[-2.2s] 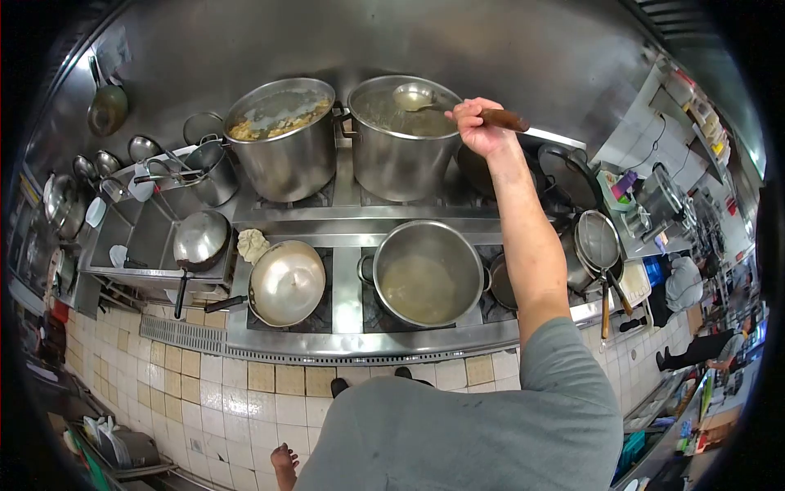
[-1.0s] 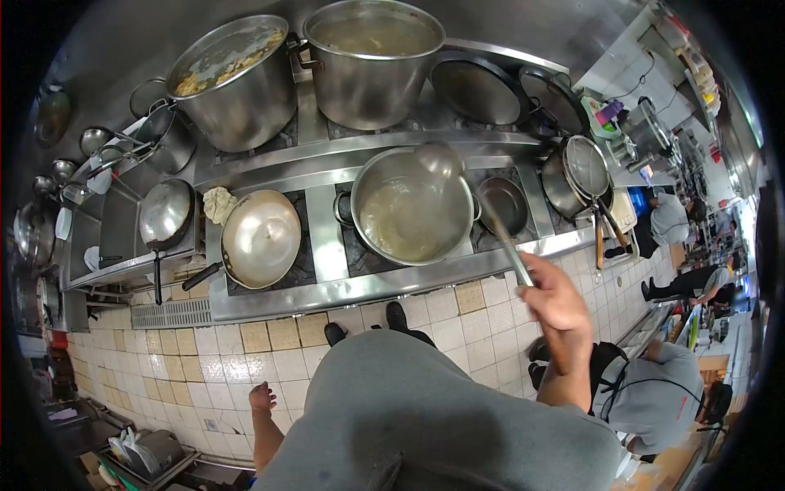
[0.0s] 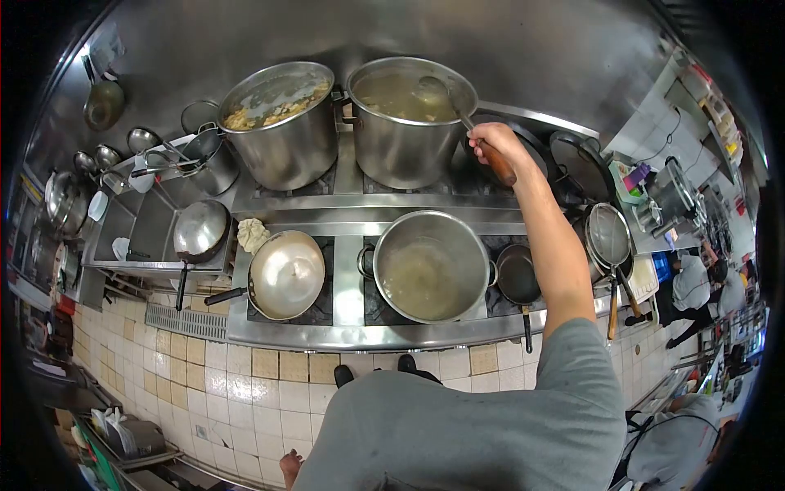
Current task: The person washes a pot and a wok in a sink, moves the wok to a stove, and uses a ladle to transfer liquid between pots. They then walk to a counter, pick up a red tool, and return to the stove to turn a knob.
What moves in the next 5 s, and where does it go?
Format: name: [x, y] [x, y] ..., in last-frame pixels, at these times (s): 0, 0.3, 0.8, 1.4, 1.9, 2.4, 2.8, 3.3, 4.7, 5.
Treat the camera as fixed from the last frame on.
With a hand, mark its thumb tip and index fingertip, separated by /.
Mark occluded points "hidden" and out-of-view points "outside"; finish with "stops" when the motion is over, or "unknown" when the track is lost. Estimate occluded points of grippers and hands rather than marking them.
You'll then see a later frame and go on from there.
long steel ladle with wooden handle: [465, 122] [471, 122] [441, 110] [456, 99] [464, 105] [504, 136] [486, 294] [546, 272] [453, 107] [438, 111]
left hand: [301, 449]/[296, 449] [280, 431]/[284, 434] [290, 444]/[294, 447] [284, 438]/[288, 440] [288, 440]/[292, 443] [284, 430]/[287, 433] [275, 414]/[277, 418] [268, 398]/[271, 402] [286, 427]/[291, 433] [294, 438]/[298, 439]
right hand: [471, 129]/[475, 137] [483, 131]/[487, 141] [445, 102]/[447, 106] [475, 84]/[477, 91] [486, 87]/[458, 99] [541, 130]/[488, 132] [520, 301]/[487, 297] [556, 333]/[562, 284] [458, 122]/[459, 125] [440, 104]/[444, 110]

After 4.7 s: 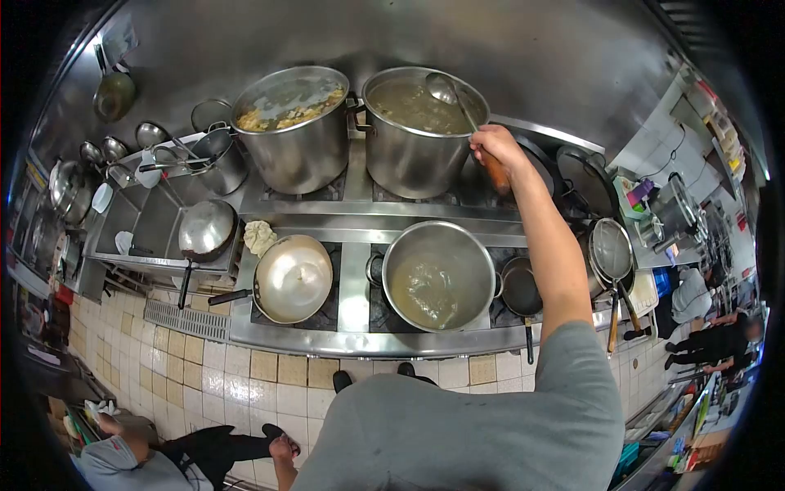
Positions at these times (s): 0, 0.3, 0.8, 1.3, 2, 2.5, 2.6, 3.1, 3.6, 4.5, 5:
long steel ladle with wooden handle: [469, 120] [453, 124] [469, 123] [468, 125] [450, 129] [466, 129] [462, 124] [450, 127] [473, 120] [489, 315] [494, 313]
left hand: [286, 431]/[290, 436] [292, 441]/[297, 442] [284, 433]/[285, 435] [288, 441]/[292, 443] [292, 445]/[295, 448] [287, 440]/[290, 441] [286, 439]/[289, 440] [291, 444]/[294, 446] [287, 438]/[289, 441] [276, 420]/[278, 423] [306, 376]/[313, 369]
right hand: [472, 135]/[474, 139] [455, 117]/[459, 123] [487, 110]/[463, 118] [476, 120]/[475, 123] [459, 115]/[461, 121] [470, 123]/[472, 129] [463, 127]/[465, 134] [456, 115]/[459, 121] [492, 109]/[466, 115] [522, 329]/[490, 319] [459, 384]/[493, 342]

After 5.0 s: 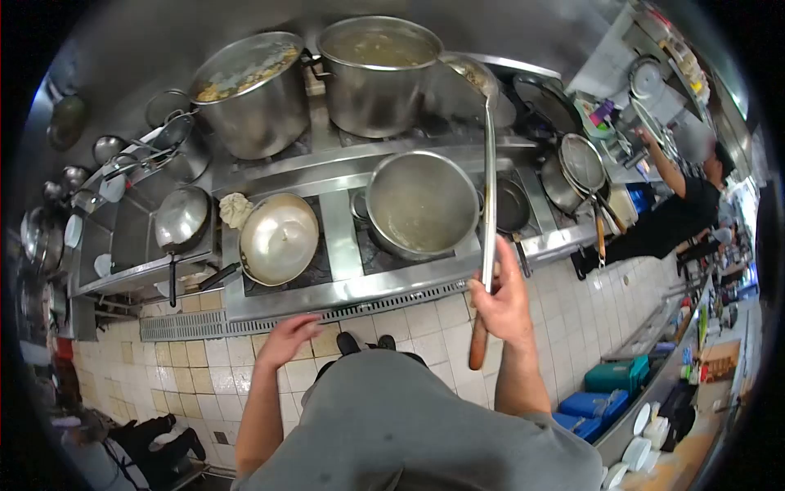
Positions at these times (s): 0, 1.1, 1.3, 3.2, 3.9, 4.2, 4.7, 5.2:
long steel ladle with wooden handle: [489, 203] [149, 167] stops
red long-nosed gas lighter: hidden hidden hidden hidden hidden hidden [504, 416] [457, 267]
left hand: [314, 324]/[319, 317] [147, 191]/[142, 200] [138, 178]/[155, 179] unknown
right hand: [473, 281]/[495, 233] [348, 334]/[354, 312] [347, 335]/[358, 319] unknown

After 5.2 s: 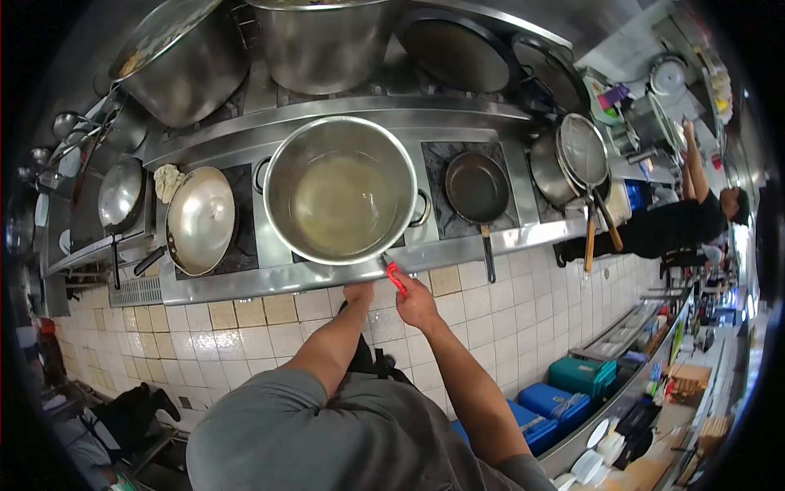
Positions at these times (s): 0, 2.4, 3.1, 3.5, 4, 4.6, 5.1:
red long-nosed gas lighter: [394, 275] hidden outside hidden hidden hidden hidden

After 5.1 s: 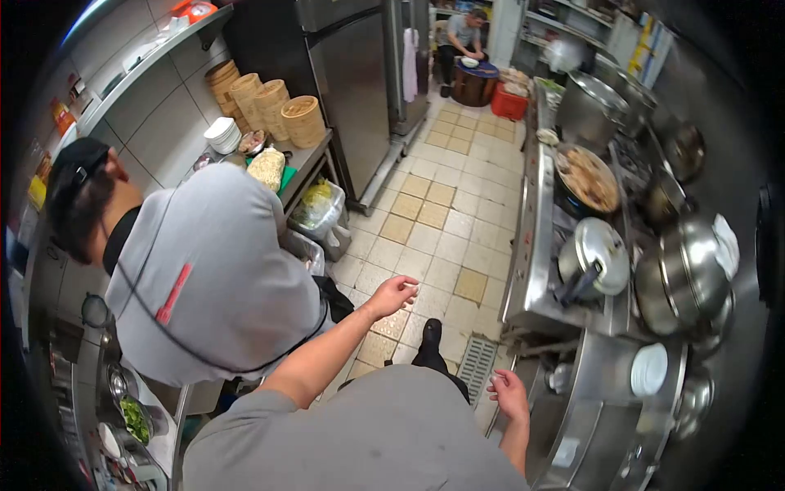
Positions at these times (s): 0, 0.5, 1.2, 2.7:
left hand: [415, 288]/[416, 284] [333, 142]/[327, 144] [287, 138]/[279, 136] [302, 123]/[294, 121]
right hand: [494, 375]/[495, 369] [455, 193]/[452, 190] [408, 128]/[409, 128] [476, 160]/[477, 160]

